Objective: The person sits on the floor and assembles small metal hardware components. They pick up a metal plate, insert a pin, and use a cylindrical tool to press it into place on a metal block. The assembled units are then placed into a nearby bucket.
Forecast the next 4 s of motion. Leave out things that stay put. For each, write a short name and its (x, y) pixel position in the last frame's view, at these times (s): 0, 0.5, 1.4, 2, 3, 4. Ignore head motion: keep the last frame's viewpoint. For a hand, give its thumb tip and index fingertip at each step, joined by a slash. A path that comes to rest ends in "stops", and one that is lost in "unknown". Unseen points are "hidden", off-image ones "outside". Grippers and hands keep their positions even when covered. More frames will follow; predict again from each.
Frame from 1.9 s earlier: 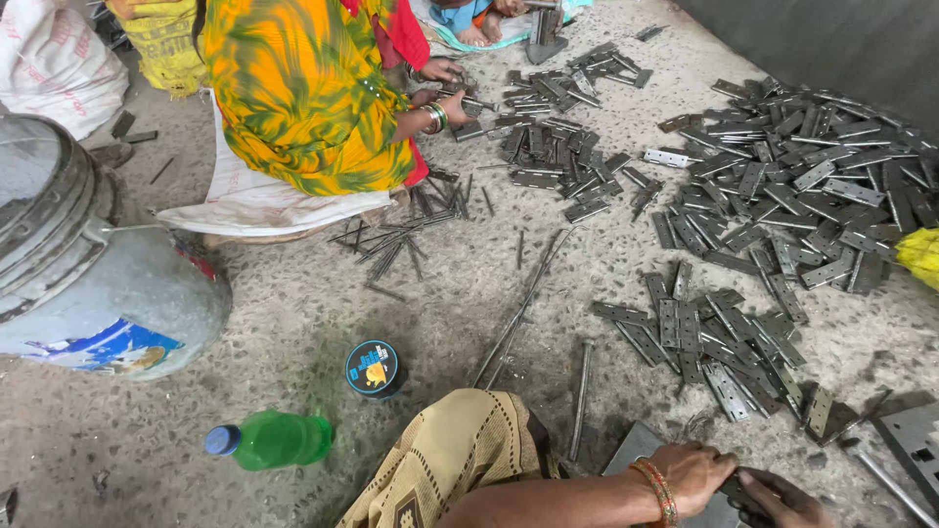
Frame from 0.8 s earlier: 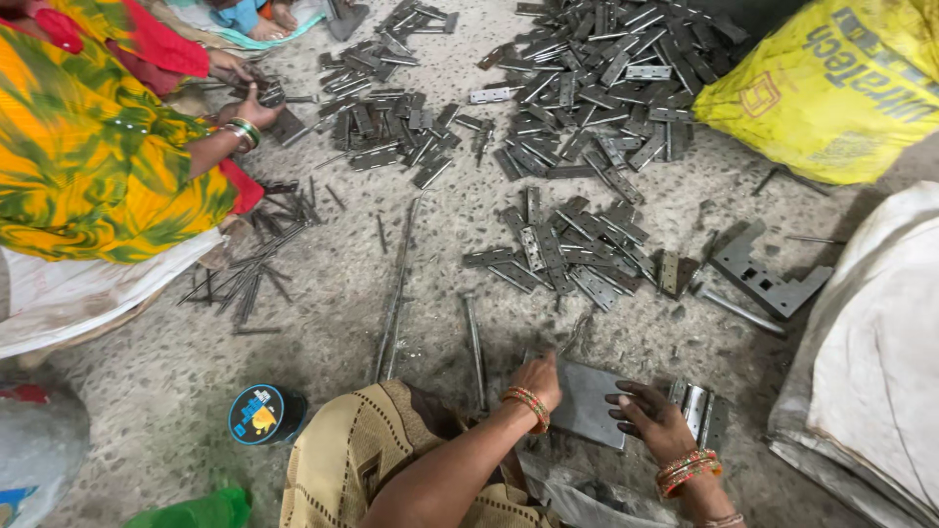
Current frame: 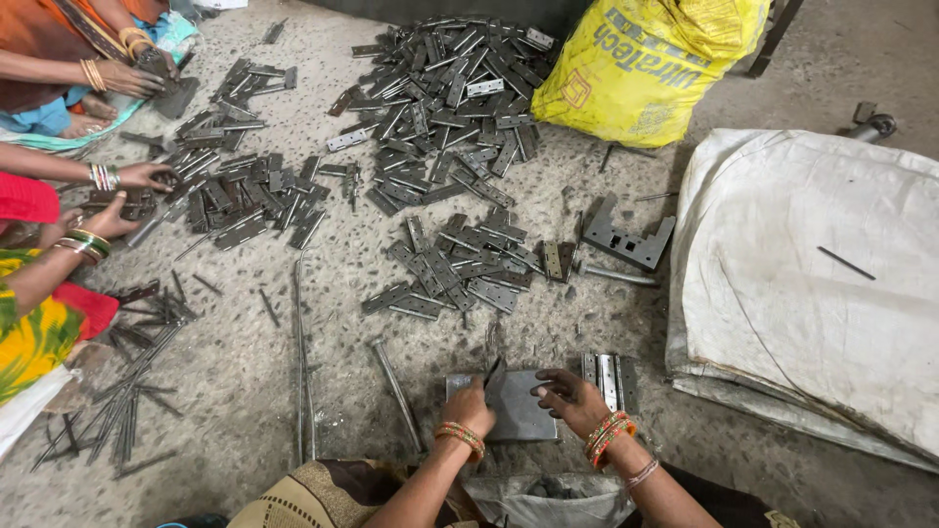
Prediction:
long steel bolt tool: (396, 393) (396, 393) (396, 393) (396, 393) (396, 393) (363, 372)
steel hinge: (493, 374) (476, 369) (495, 382) (543, 380) (492, 376) (486, 375)
left hand: (481, 409)/(475, 387) (472, 390)/(465, 372) (484, 409)/(480, 390) (528, 399)/(517, 386) (477, 382)/(485, 384) (370, 387)/(380, 397)
right hand: (539, 393)/(538, 378) (538, 395)/(538, 379) (527, 403)/(531, 386) (536, 377)/(541, 365) (503, 381)/(506, 374) (489, 382)/(480, 365)

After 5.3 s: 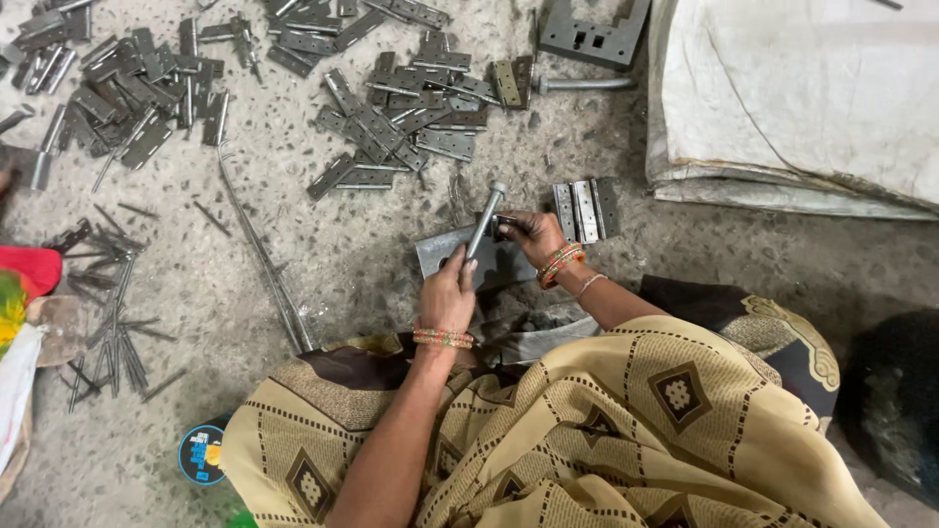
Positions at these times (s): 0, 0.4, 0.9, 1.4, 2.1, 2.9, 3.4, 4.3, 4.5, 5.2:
long steel bolt tool: (481, 227) (368, 246) (352, 257) (352, 255) (375, 260) stops
steel hinge: (502, 227) (571, 197) (590, 202) (594, 202) (585, 210) (613, 176) stops
steel hinge: hidden hidden hidden hidden hidden (424, 146) (441, 141) (528, 210) (535, 203) (528, 212)
left hand: (469, 264)/(463, 246) (394, 252)/(396, 249) (390, 267)/(373, 270) (408, 256)/(392, 248) (436, 243)/(432, 238) (430, 183)/(426, 157) (428, 182)/(413, 169) (508, 242)/(497, 223) (506, 232)/(502, 221) (493, 229)/(499, 229)
right hand: (500, 227)/(495, 213) (564, 183)/(576, 165) (590, 179)/(605, 164) (629, 161)/(624, 148) (591, 190)/(585, 183) (557, 198)/(556, 187) (545, 202)/(540, 190) (513, 215)/(528, 203) (517, 209)/(524, 194) (535, 213)/(526, 201)

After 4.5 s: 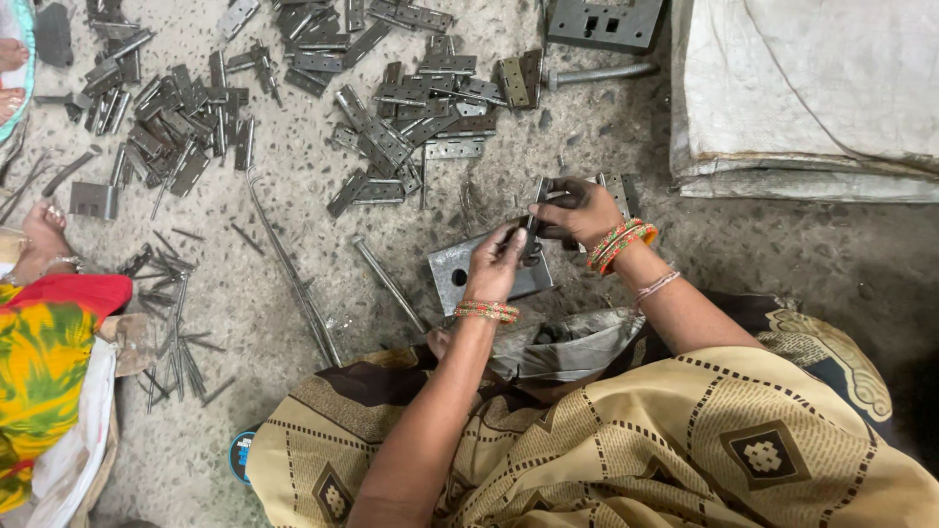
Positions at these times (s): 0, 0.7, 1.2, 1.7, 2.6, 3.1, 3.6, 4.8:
steel hinge: (537, 216) (526, 223) (537, 219) (600, 204) (591, 205) stops
steel hinge: (348, 192) (348, 192) (348, 192) (348, 192) (357, 192) (375, 185) (488, 251) (540, 229)
left hand: (527, 234)/(525, 222) (517, 230)/(524, 229) (535, 227)/(546, 227) (501, 232)/(499, 228) (366, 216)/(352, 196) (373, 192)/(371, 189) (486, 272)/(471, 264) (534, 244)/(533, 235)
right hand: (536, 210)/(545, 192) (558, 212)/(550, 199) (568, 204)/(568, 189) (624, 191)/(615, 168) (610, 201)/(602, 179) (579, 207)/(567, 190) (565, 211)/(555, 196) (544, 229)/(542, 195)

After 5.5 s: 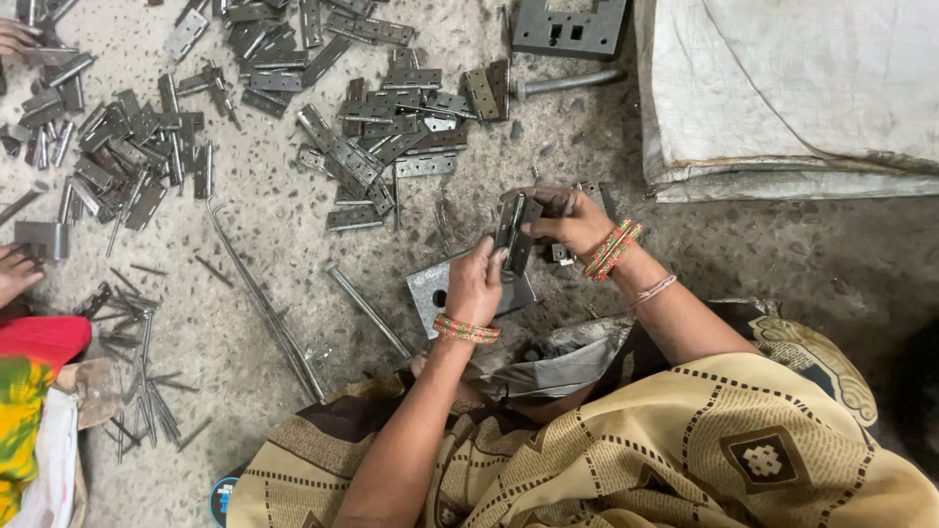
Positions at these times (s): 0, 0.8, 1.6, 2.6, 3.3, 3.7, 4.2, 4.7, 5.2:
steel hinge: (514, 232) (466, 238) (564, 214) (592, 224) stops
steel hinge: (355, 219) (355, 219) (355, 219) (365, 232) (450, 256) (501, 242) (519, 227) (531, 226) (518, 224)
left hand: (502, 253)/(494, 257) (463, 247)/(464, 251) (516, 239)/(511, 232) (367, 253)/(349, 231) (447, 269)/(427, 260) (500, 265)/(484, 252) (500, 243)/(505, 236) (514, 257)/(505, 232) (500, 255)/(499, 247)
right hand: (530, 233)/(514, 201) (561, 168)/(555, 146) (597, 190)/(603, 171) (591, 204)/(582, 177) (544, 205)/(533, 191) (504, 232)/(517, 208) (514, 219)/(517, 187) (529, 218)/(525, 197) (520, 225)/(500, 192)

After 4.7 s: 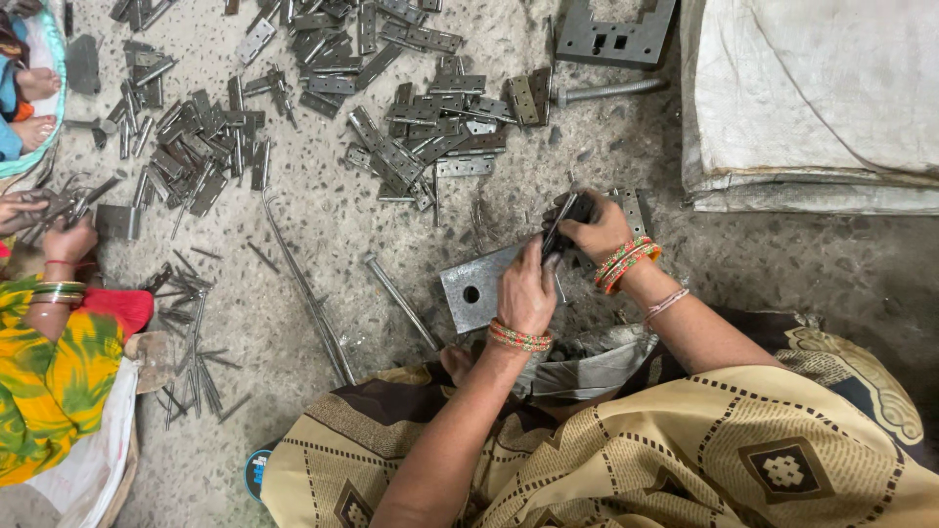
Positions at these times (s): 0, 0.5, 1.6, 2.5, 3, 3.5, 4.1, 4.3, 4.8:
steel hinge: (562, 226) (549, 223) (599, 227) hidden hidden hidden hidden hidden hidden
bunch of steel hinges: hidden hidden hidden (620, 206) (612, 209) (600, 216) (543, 255) (550, 246) (540, 240)
left hand: (544, 261)/(537, 235) (531, 258)/(530, 250) (582, 251)/(581, 236) (603, 241)/(603, 224) (589, 242)/(595, 228) (597, 225)/(569, 211) (542, 262)/(529, 227) (546, 262)/(531, 224) (436, 293)/(417, 291)
right hand: (562, 224)/(559, 203) (552, 229)/(535, 196) (614, 192)/(638, 187) (600, 216)/(656, 176) (588, 227)/(637, 196) (588, 216)/(618, 205) (532, 266)/(536, 233) (536, 267)/(536, 232) (525, 261)/(523, 237)

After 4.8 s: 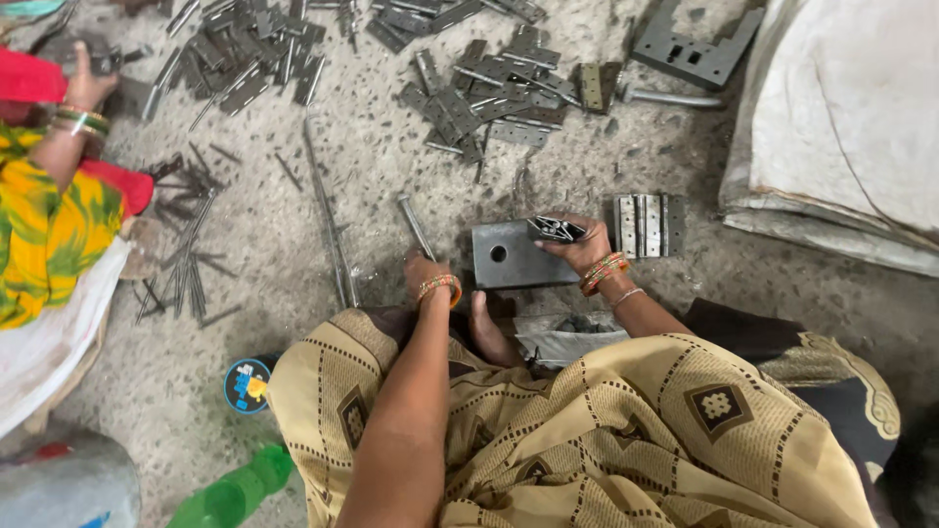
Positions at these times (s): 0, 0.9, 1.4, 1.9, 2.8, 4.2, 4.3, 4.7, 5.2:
long steel bolt tool: (418, 235) (541, 232) (556, 219) (542, 200) (510, 221) (448, 224) stops
left hand: (440, 258)/(421, 252) (504, 262)/(501, 236) (517, 263)/(513, 235) (506, 255)/(500, 227) (483, 250)/(479, 236) (478, 234)/(472, 233) (477, 235)/(472, 232) (471, 242)/(467, 240) (487, 245)/(481, 240)

